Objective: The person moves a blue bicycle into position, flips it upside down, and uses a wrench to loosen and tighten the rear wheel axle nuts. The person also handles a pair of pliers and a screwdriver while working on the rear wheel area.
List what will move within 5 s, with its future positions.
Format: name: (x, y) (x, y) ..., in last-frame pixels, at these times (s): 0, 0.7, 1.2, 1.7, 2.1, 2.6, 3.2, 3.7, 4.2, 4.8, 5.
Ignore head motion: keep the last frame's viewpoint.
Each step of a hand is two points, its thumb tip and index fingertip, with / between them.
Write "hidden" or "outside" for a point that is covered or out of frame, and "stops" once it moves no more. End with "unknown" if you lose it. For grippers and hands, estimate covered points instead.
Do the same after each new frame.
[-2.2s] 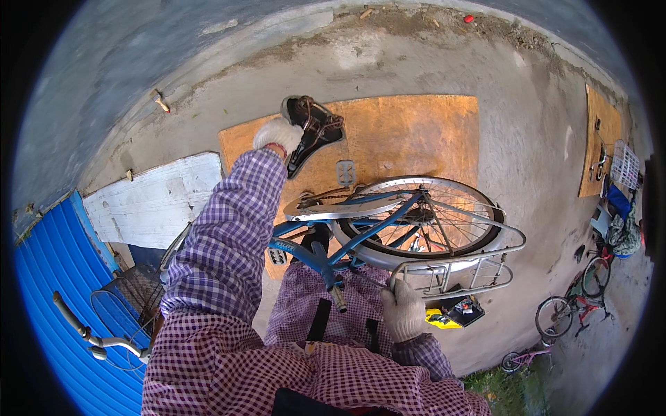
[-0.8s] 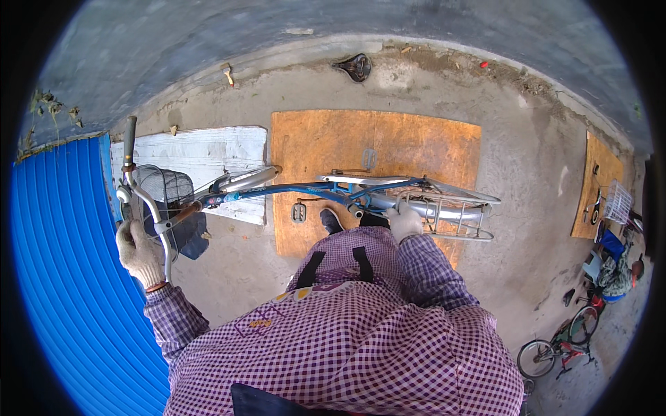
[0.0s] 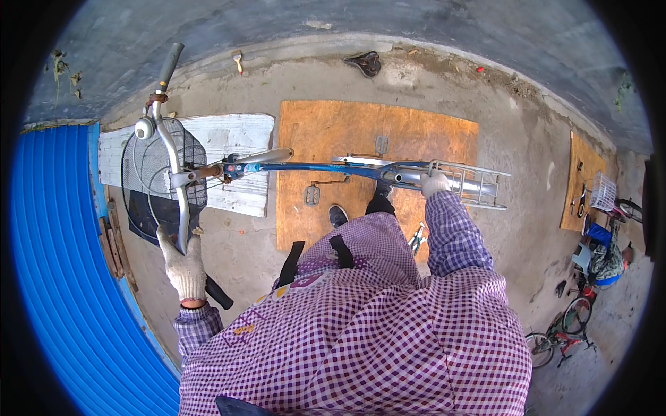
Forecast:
blue bicycle: (328, 168) (329, 165) (321, 168) (313, 171) (316, 159) (279, 166) (269, 175) (267, 178) (267, 176) (298, 148) (303, 127)
left hand: (191, 240)/(160, 227) (194, 271)/(162, 262) (199, 297)/(175, 287) (198, 290)/(185, 283) (205, 289)/(198, 283) (203, 299)/(193, 291) (144, 249)/(119, 243) (135, 224)/(129, 225) (130, 231)/(121, 229) (106, 247)/(102, 250) (92, 236)/(86, 238)
right hand: (422, 174)/(427, 174) (411, 183)/(415, 183) (399, 193)/(404, 193) (402, 198)/(407, 199) (415, 185)/(420, 191) (428, 180)/(422, 191) (420, 195)/(411, 208) (412, 198)/(407, 210) (412, 196)/(407, 207) (416, 164)/(417, 175) (424, 142)/(424, 152)

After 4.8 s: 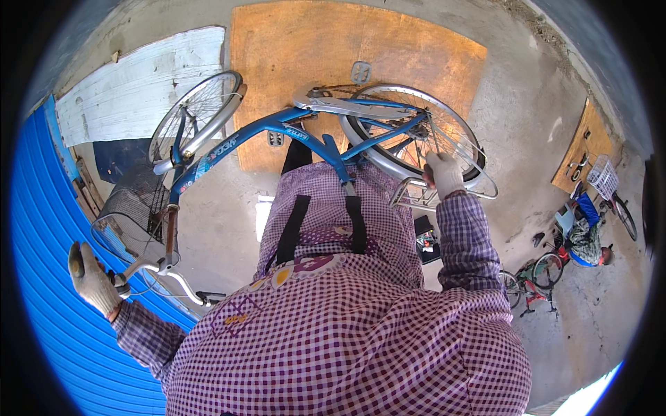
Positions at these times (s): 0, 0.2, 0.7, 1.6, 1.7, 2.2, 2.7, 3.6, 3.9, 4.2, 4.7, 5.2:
blue bicycle: (297, 125) (307, 102) (277, 96) (282, 69) (286, 70) (290, 69) (313, 55) outside (367, 31) (346, 56) (347, 63) (338, 56)
left hand: (83, 242)/(80, 241) (68, 243)/(63, 241) (56, 265)/(41, 288) (183, 51)/(179, 63) (186, 54)/(181, 65) (185, 52)/(182, 62) (191, 28)/(188, 38) outside outside (170, 31)/(169, 32) (172, 34)/(173, 35) (171, 39)/(173, 39)
right hand: (427, 154)/(424, 164) (442, 128)/(438, 138) (449, 119)/(441, 124) (463, 110)/(454, 111) (467, 111)/(459, 113) (474, 112)/(465, 116) (501, 144)/(488, 144) (535, 143)/(529, 128) (516, 149)/(510, 137) (501, 149)/(493, 141) (484, 143)/(478, 142) (468, 138)/(469, 142)

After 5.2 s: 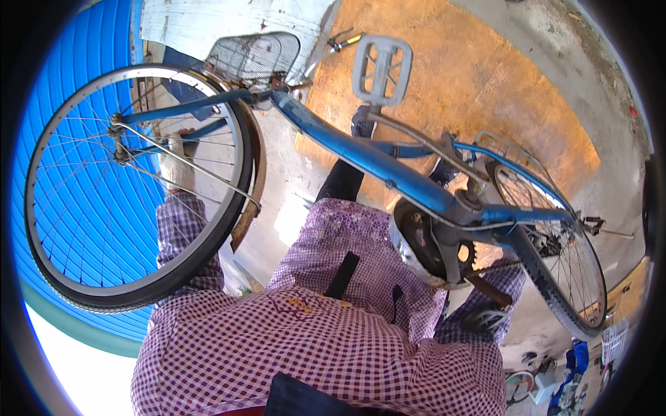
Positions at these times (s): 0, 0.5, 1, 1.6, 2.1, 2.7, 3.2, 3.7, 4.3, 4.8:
blue bicycle: (375, 166) (372, 190) (392, 179) (414, 189) (337, 214) (347, 233) (341, 236) (319, 198) (365, 189) (389, 191)
left hand: (174, 138)/(176, 137) (196, 163)/(197, 164) (215, 156)/(215, 157) (184, 171)/(183, 166) (171, 184)/(172, 180) (166, 186)/(168, 177) (141, 185)/(148, 180) (142, 158)/(147, 154) (166, 141)/(167, 137) (188, 141)/(184, 136)
right hand: (510, 230)/(510, 230) (505, 238)/(508, 239) (498, 249)/(504, 250) (531, 361)/(521, 342) (502, 342)/(497, 329) (478, 336)/(487, 325) (464, 322)/(474, 316) (473, 328)/(481, 317) (439, 403)/(453, 357) (405, 402)/(377, 370)

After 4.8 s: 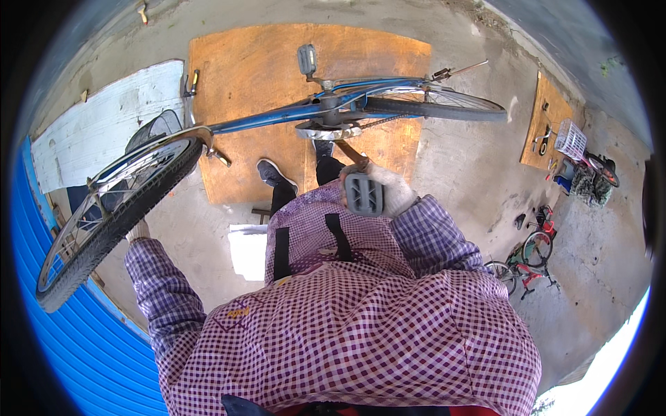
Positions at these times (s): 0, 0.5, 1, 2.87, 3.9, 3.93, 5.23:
blue bicycle: (286, 115) (289, 121) (289, 127) (362, 135) (385, 113) (386, 113) (332, 138)
left hand: (134, 199)/(127, 200) (144, 194)/(136, 193) (138, 190)/(137, 189) (250, 213)/(248, 208) (252, 210)/(251, 206) (252, 210)/(250, 206) (258, 214)/(256, 210)
right hand: (369, 164)/(345, 174) (351, 179)/(345, 179) (346, 187)/(343, 187) (334, 189)/(345, 185) (394, 154)/(400, 150) (398, 152)/(405, 148) (367, 172)/(380, 169)

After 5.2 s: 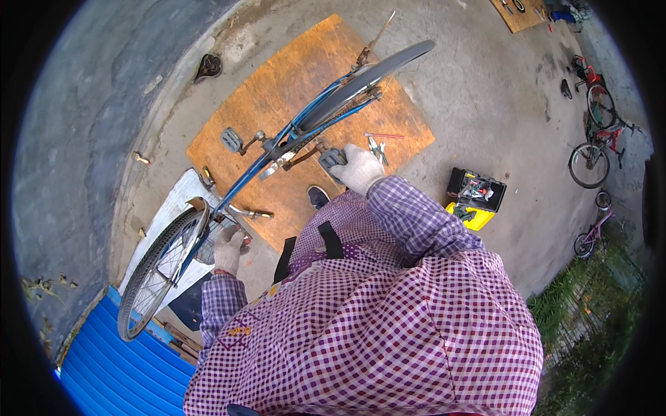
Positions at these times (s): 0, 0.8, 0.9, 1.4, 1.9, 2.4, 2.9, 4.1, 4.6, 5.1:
blue bicycle: (265, 158) (233, 167) (202, 221) stops
left hand: (240, 231)/(239, 227) (242, 223)/(239, 212) (239, 221)/(237, 209) (176, 221)/(203, 200) (175, 236)/(210, 218) (212, 239)/(250, 231) (238, 246)/(261, 229) (240, 238)/(253, 216) (237, 234)/(253, 215) (231, 239)/(235, 231)
right hand: (333, 168)/(347, 160) (306, 181)/(316, 164) (317, 171)/(323, 159) (366, 169)/(368, 172) (314, 189)/(311, 188) (264, 226)/(263, 222) (275, 226)/(273, 225) (270, 227)/(267, 221) (276, 222)/(273, 219) (286, 212)/(286, 207)

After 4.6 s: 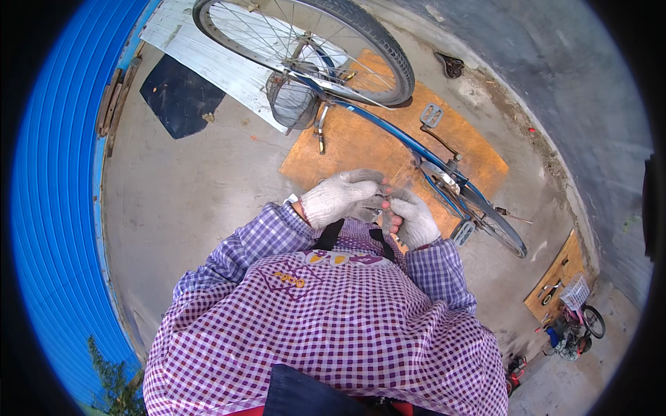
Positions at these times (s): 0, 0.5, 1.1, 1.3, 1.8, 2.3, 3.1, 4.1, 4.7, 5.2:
green-handled pliers: (442, 190) (442, 190) (442, 190) (442, 190) (442, 190) (442, 190) (442, 190) (442, 190) (442, 190) (386, 87)
left hand: (375, 184)/(384, 179) (324, 182)/(327, 178) (255, 230)/(255, 230) (268, 232)/(268, 231) (281, 202)/(281, 204) (292, 207)/(292, 207) (316, 206)/(316, 207) (299, 209)/(299, 210) (356, 141)/(354, 142) (383, 122)/(382, 125)
right hand: (391, 198)/(385, 194) (396, 197)/(392, 193) (437, 201)/(433, 198) (440, 203)/(435, 202) (445, 218)/(442, 218) (466, 243)/(463, 245) (471, 248)/(468, 249) (459, 226)/(459, 227) (395, 117)/(401, 115) (394, 94)/(397, 87)

